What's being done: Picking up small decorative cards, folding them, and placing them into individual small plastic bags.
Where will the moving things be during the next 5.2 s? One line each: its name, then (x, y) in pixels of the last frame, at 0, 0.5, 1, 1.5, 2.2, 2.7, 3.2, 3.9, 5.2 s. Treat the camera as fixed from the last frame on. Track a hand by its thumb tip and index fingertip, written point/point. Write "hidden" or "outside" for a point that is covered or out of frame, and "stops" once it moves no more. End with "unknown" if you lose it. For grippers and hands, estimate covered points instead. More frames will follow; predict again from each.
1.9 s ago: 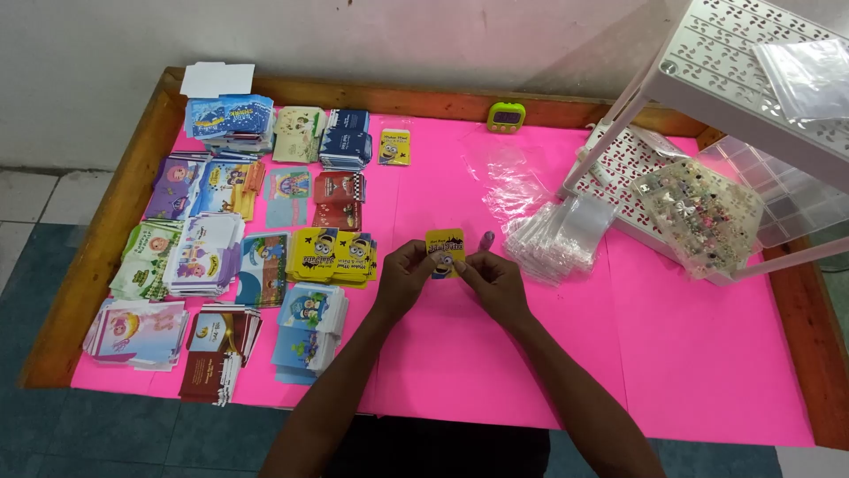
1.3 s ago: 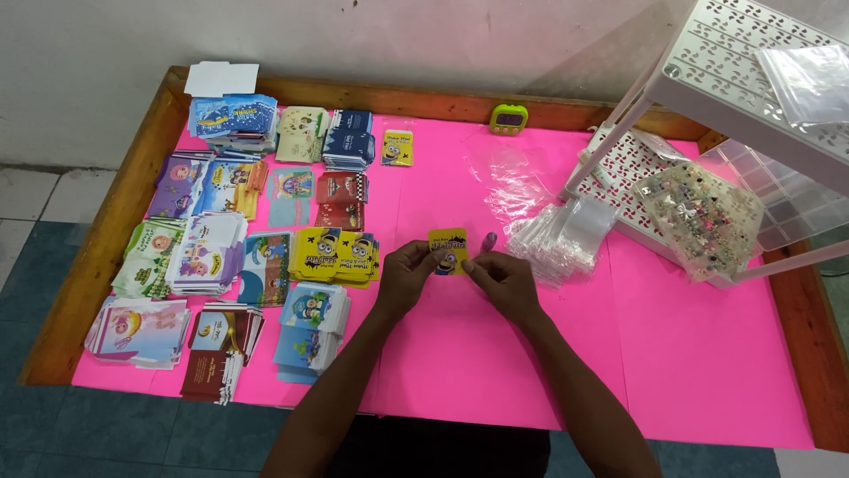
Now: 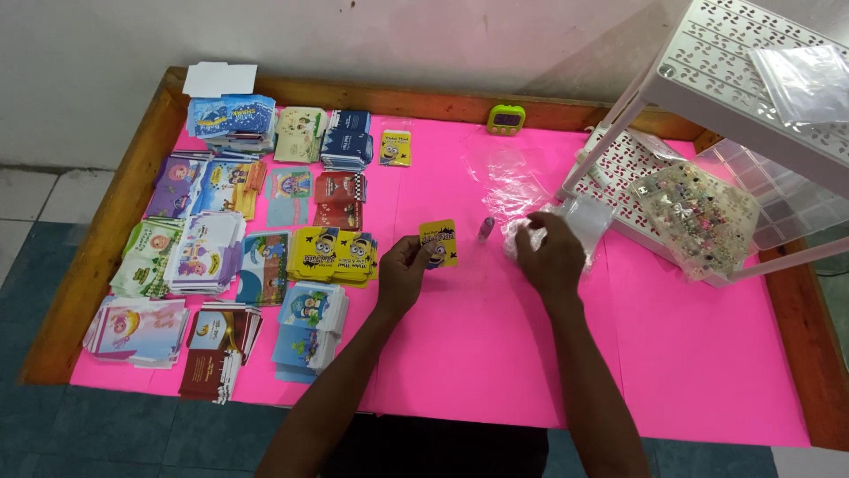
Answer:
folded yellow cartoon card: (438, 244) (433, 245) (405, 236) (421, 254) (461, 262) (477, 256) (472, 267) (478, 264) (509, 251)
left hand: (433, 242)/(437, 247) (428, 243)/(433, 249) (396, 235)/(403, 232) (419, 247)/(415, 219) (442, 261)/(437, 236) (428, 251)/(411, 217) (444, 263)/(434, 229) (457, 270)/(459, 261) (452, 267)/(456, 269)
right hand: (519, 230)/(529, 219) (528, 190)/(531, 190) (457, 270)/(461, 257) (463, 270)/(459, 266) (462, 265)/(464, 251) (478, 266)/(473, 258) (464, 271)/(464, 271) (464, 278)/(460, 272) (518, 256)/(515, 253)

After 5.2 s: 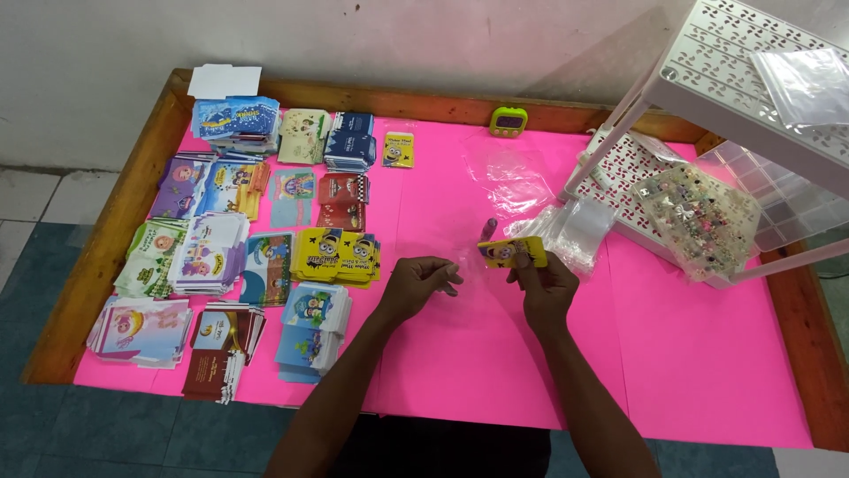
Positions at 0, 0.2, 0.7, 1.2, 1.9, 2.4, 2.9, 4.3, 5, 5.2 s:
folded yellow cartoon card: (512, 252) (501, 253) (503, 255) (483, 268) (504, 251) (505, 256) (502, 262) (461, 272) (461, 278) (458, 282)
left hand: (455, 268)/(458, 270) (459, 276)/(465, 276) (435, 252)/(434, 248) (484, 291)/(475, 268) (445, 263)/(450, 256) (452, 270)/(458, 267) (455, 276)/(459, 265) (450, 265)/(451, 255) (456, 277)/(461, 270) (458, 277)/(461, 271)
right hand: (521, 257)/(518, 254) (508, 258)/(513, 249) (515, 256)/(531, 251) (485, 267)/(482, 269) (509, 258)/(542, 228) (512, 253)/(516, 242) (506, 255)/(509, 248) (475, 273)/(481, 256) (478, 276)/(482, 267) (472, 282)/(474, 271)

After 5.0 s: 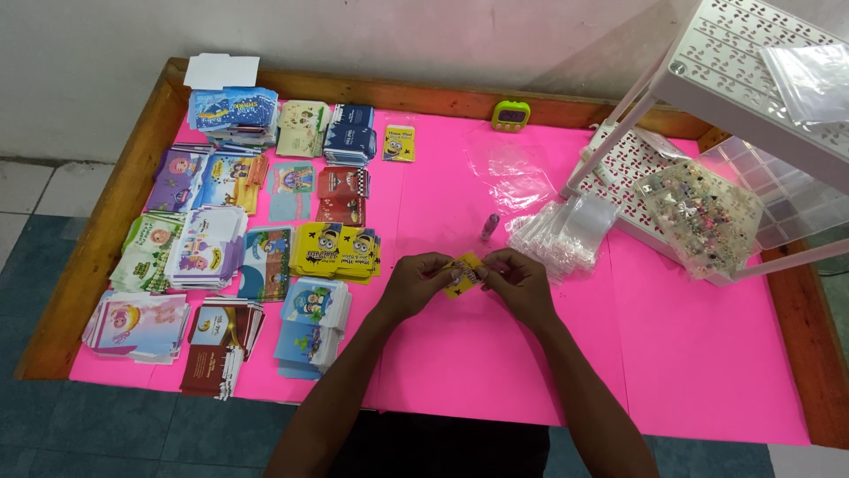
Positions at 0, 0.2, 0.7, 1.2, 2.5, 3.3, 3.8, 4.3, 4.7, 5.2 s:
folded yellow cartoon card: (462, 274) (458, 277) (460, 266) (453, 248) (400, 145) stops
small clear plastic bag: (463, 274) (459, 277) (460, 266) (453, 247) (400, 140) stops
left hand: (457, 273)/(461, 265) (458, 272)/(461, 267) (456, 266)/(458, 259) (444, 249)/(446, 244) (412, 238)/(399, 223) (419, 242)/(415, 228) (426, 243)/(427, 237) (432, 251)/(435, 246) (421, 248)/(420, 239) (363, 249)/(355, 257)
right hand: (478, 271)/(483, 263) (473, 278)/(475, 266) (480, 265)/(488, 242) (459, 267)/(461, 267) (418, 168)/(438, 164) (483, 221)/(497, 213) (482, 226)/(502, 206) (485, 221)/(502, 207) (482, 229)/(503, 208) (477, 230)/(505, 207)

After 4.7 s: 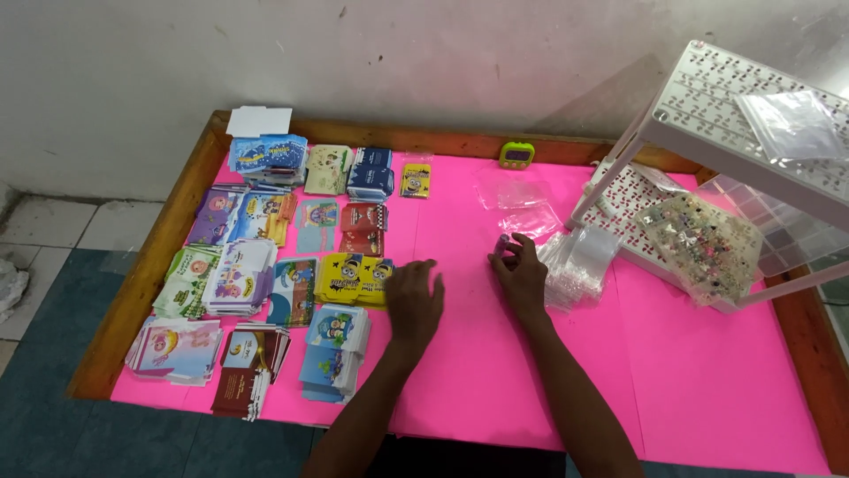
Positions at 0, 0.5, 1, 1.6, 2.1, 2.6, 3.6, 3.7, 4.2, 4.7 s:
purple glue stick: (501, 246) (502, 245) (505, 244) (505, 244) (505, 244) (505, 244) (508, 264) (513, 263) (488, 273) (486, 278)
unfolded yellow cartoon card: (356, 278) (357, 274) (414, 247) (286, 256) stops
yellow cartoon card with white back: hidden hidden (342, 277) (368, 269) (435, 272) (453, 290) (459, 293) stops
left hand: (437, 274)/(435, 265) (383, 276)/(376, 283) (396, 246)/(393, 243) (388, 290)/(382, 290) (431, 267)/(431, 266) (442, 270)/(436, 251) (462, 305)/(462, 287) stops
right hand: (493, 256)/(512, 236) (489, 257)/(514, 236) (502, 252)/(537, 236) (510, 248)/(526, 235) (494, 273)/(508, 255) (476, 302)/(474, 301) (498, 270)/(499, 260) (498, 271)/(508, 258) (481, 284)/(484, 270) (482, 289)/(482, 276)

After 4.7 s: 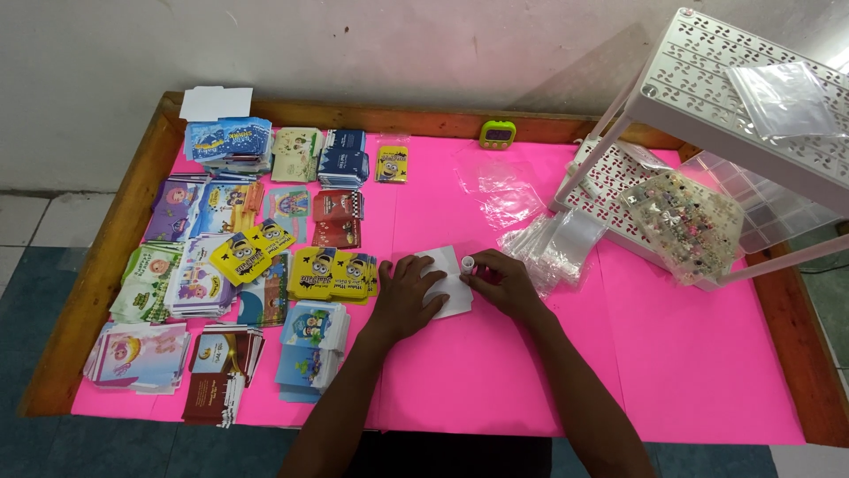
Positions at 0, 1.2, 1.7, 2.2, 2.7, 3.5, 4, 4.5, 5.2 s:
purple glue stick: (467, 267) (441, 301) (456, 293) (472, 278) (471, 269) (442, 303) (464, 293) (472, 265) (463, 287)
right hand: (464, 278)/(463, 264) (435, 317)/(437, 303) (455, 309)/(453, 294) (465, 291)/(468, 275) (464, 280)/(465, 264) (438, 315)/(437, 302) (464, 308)/(462, 293) (465, 276)/(465, 260) (458, 302)/(459, 286)

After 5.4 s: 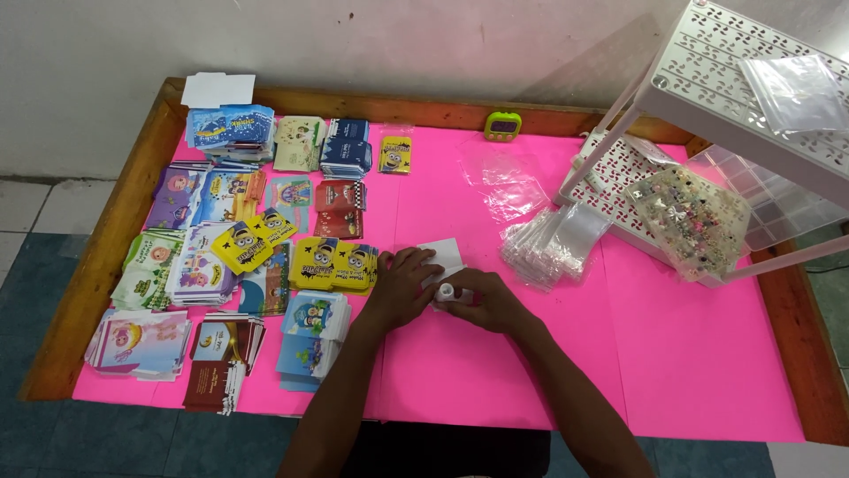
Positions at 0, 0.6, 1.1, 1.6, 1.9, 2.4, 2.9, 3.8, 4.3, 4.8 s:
purple glue stick: (446, 293) (473, 282) (491, 247) stops
left hand: (437, 283)/(440, 271) (435, 284)/(441, 270) (436, 285)/(442, 272) (437, 284)/(442, 272) (436, 284)/(440, 276) (437, 286)/(441, 281) (438, 287)/(442, 280) (439, 288)/(443, 282) (440, 291)/(444, 281) (449, 307)/(445, 282)
right hand: (439, 306)/(438, 292) (474, 298)/(470, 281) (488, 261)/(506, 257) (478, 244)/(485, 246) (481, 246)/(485, 250) (492, 286)/(492, 284) (472, 286)/(468, 279) (475, 295)/(474, 296) (473, 285)/(463, 277) (471, 287)/(462, 278)

